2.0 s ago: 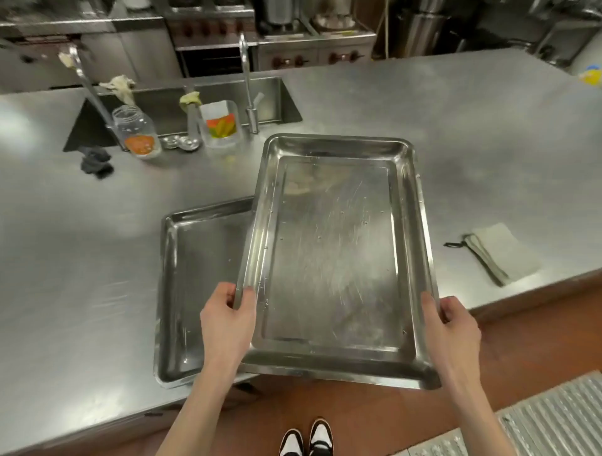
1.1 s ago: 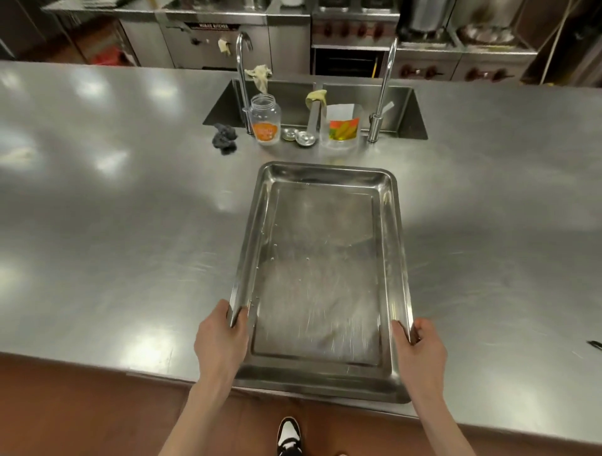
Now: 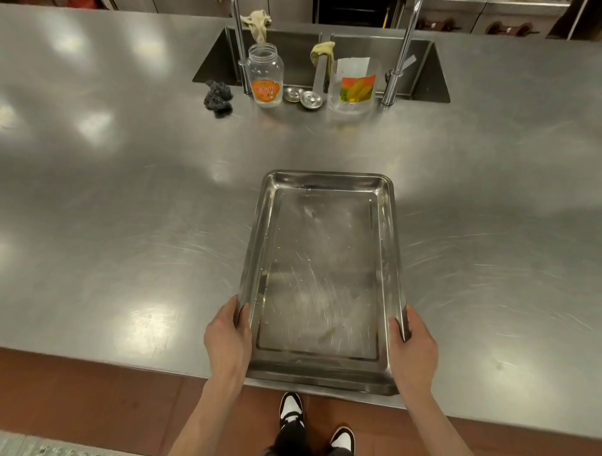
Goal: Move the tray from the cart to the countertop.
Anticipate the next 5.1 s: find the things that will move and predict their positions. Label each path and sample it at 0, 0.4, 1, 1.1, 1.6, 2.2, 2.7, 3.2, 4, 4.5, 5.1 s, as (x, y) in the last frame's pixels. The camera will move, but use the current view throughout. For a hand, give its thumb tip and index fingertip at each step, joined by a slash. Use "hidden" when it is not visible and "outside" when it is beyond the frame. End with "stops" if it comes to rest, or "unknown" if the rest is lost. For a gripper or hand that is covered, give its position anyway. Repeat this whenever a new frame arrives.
left hand: (243, 306)/(248, 312) (245, 310)/(239, 298) (244, 310)/(238, 299) (244, 309)/(240, 301) (253, 259)/(251, 239) (469, 235)/(469, 183) outside unknown
right hand: (393, 320)/(398, 307) (394, 323)/(404, 311) (390, 326)/(401, 312) (389, 327)/(400, 313) (439, 312)/(434, 284) outside unknown

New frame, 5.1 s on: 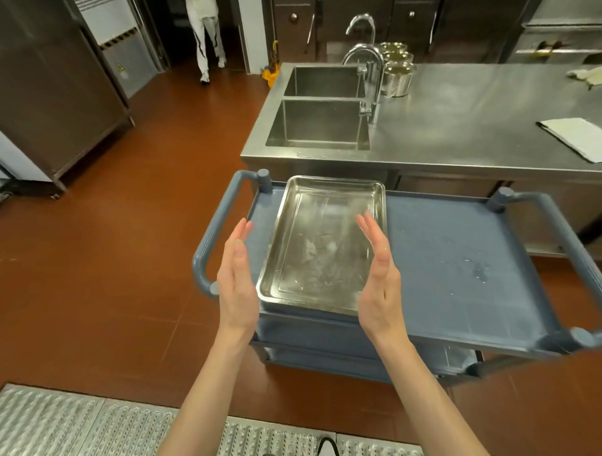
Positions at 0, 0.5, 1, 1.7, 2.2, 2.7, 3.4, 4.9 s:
stainless steel tray: (325, 243) (325, 243) (325, 243) (330, 244) (331, 244) (332, 244) (321, 221) (121, 273)
left hand: (241, 244)/(248, 220) (273, 232)/(278, 221) (266, 249)/(264, 241) (270, 264)/(267, 257) (264, 267)/(264, 260) (271, 254)/(269, 258) (239, 237)/(254, 236) (38, 392)/(59, 386)
right hand: (382, 245)/(364, 216) (385, 238)/(376, 224) (371, 255)/(377, 250) (382, 286)/(392, 281) (387, 282)/(393, 282) (390, 272)/(393, 287) (380, 244)/(388, 265) (215, 226)/(236, 244)

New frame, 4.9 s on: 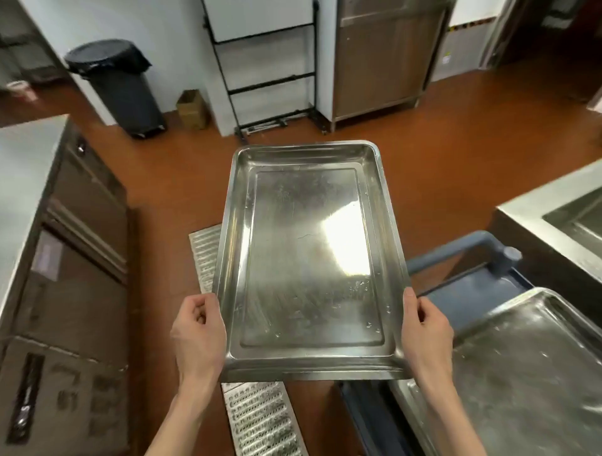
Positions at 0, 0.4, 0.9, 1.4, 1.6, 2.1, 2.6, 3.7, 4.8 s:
stainless steel tray: (309, 256) (163, 284) outside outside outside outside outside outside outside
left hand: (210, 295)/(220, 303) (57, 364)/(70, 361) outside outside outside outside unknown
right hand: (410, 288)/(414, 325) (269, 285)/(279, 320) (126, 302)/(143, 326) outside/(29, 344) outside/(1, 359) outside outside outside outside

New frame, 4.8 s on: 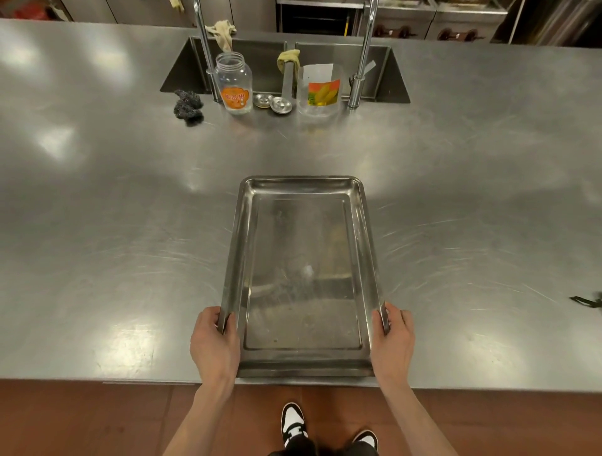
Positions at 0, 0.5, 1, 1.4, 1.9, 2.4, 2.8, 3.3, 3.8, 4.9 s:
left hand: (230, 315)/(226, 315) (232, 318)/(226, 316) (233, 317)/(226, 314) (220, 279)/(216, 260) (329, 201)/(338, 168) outside outside outside unknown
right hand: (376, 315)/(381, 307) (376, 316)/(382, 309) (373, 317)/(380, 310) (400, 290)/(394, 269) outside/(580, 191) outside unknown

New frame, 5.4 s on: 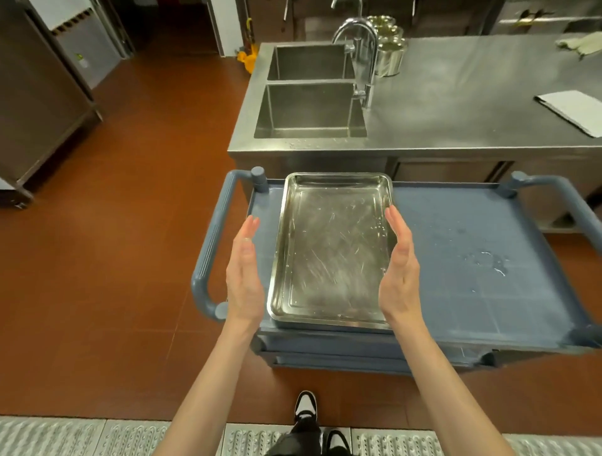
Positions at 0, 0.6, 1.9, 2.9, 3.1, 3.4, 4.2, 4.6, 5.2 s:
stainless steel tray: (334, 248) (334, 248) (388, 242) outside outside outside hidden hidden hidden
left hand: (249, 238)/(254, 216) (275, 249)/(273, 238) (320, 229)/(319, 228) outside/(601, 369) outside outside unknown
right hand: (403, 236)/(389, 209) (400, 251)/(403, 241) (458, 280)/(460, 287) outside outside unknown

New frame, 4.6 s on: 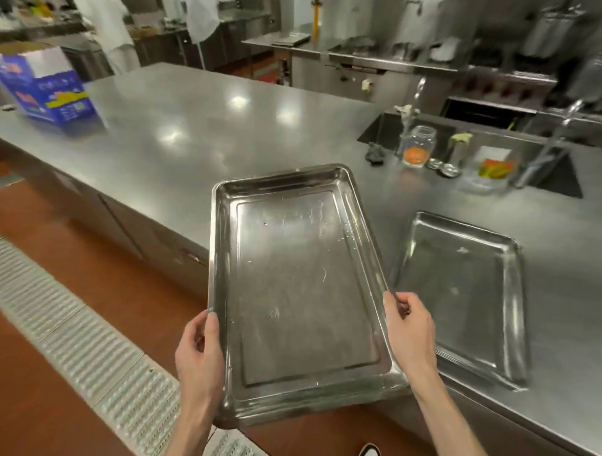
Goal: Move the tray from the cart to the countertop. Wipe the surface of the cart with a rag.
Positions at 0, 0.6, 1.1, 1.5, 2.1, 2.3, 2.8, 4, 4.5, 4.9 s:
stainless steel tray: (299, 290) (400, 257) (452, 264) (469, 273) (463, 283) (463, 286) (461, 287) (484, 277) stops
left hand: (211, 312)/(213, 308) (333, 278)/(328, 264) (381, 277)/(378, 281) (403, 273)/(404, 276) (404, 277)/(403, 277) (405, 277)/(403, 281) (400, 280)/(399, 279) (483, 210)/(488, 202) outside outside
right hand: (388, 292)/(386, 300) (476, 289)/(484, 291) (517, 314)/(527, 308) (528, 329)/(536, 328) (522, 339)/(531, 334) (521, 342)/(533, 337) (521, 339)/(532, 336) outside outside unknown

